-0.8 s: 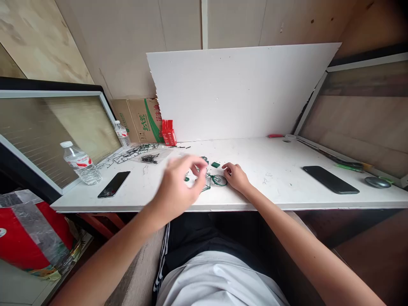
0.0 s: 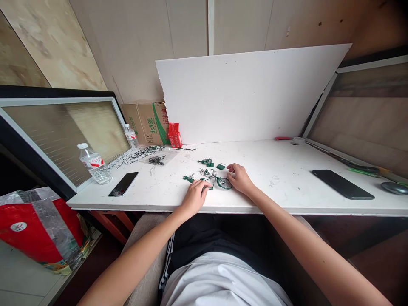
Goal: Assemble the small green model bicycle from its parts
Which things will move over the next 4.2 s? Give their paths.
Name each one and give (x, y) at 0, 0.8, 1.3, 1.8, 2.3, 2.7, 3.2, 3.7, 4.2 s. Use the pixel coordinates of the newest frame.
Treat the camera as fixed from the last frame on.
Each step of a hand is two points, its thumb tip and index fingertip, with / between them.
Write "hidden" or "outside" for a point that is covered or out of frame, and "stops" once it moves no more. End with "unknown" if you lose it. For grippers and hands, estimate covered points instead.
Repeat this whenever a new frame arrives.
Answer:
small black ring (model bicycle chain): hidden hidden hidden hidden (213, 158) (215, 158) (217, 187) (214, 190) (214, 190)
left hand: (206, 188)/(211, 187) (207, 190)/(212, 189) (207, 190)/(213, 189) (207, 190)/(212, 189) (207, 190)/(212, 189) (207, 190)/(211, 183) (207, 190)/(209, 178) (207, 188)/(209, 179) (208, 190)/(211, 185)
right hand: (230, 174)/(227, 170) (218, 158)/(212, 157) (213, 162)/(207, 162) (209, 161)/(206, 162) (212, 155)/(211, 156) (216, 155)/(215, 158) (216, 183)/(213, 183) (216, 186)/(212, 184) (215, 186)/(212, 184)

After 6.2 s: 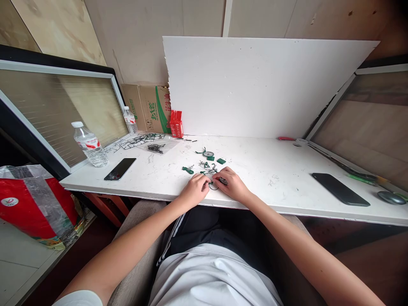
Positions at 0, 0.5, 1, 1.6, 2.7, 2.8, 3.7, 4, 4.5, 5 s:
small screwdriver: hidden hidden (232, 173) (231, 164) (218, 175) (218, 175) (217, 177) stops
right hand: (214, 180)/(212, 180) (221, 174)/(216, 173) (233, 171)/(235, 174) (230, 166)/(225, 161) (220, 175)/(215, 173) (221, 175)/(215, 174) (217, 179)/(213, 176) stops

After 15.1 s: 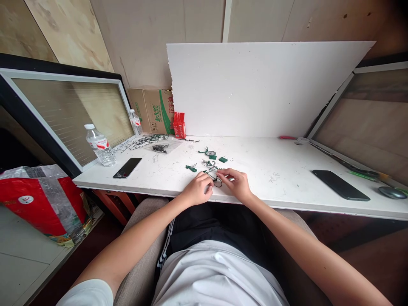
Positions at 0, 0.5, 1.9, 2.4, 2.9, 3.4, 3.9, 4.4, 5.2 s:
small screwdriver: (218, 173) (218, 173) (233, 167) stops
left hand: (210, 187)/(213, 188) (210, 187)/(213, 188) (206, 178)/(208, 173) (206, 160)/(208, 157) (204, 162)/(206, 163) (204, 161)/(205, 163) (195, 169)/(198, 167) (194, 176)/(198, 175) (197, 172)/(198, 169)
right hand: (219, 175)/(218, 174) (218, 175)/(219, 175) (239, 169)/(237, 170) stops

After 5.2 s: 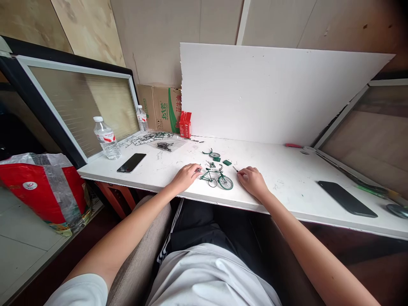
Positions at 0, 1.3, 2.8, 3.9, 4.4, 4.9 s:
left hand: (201, 173)/(202, 170) (211, 178)/(219, 178) (209, 178)/(215, 179) stops

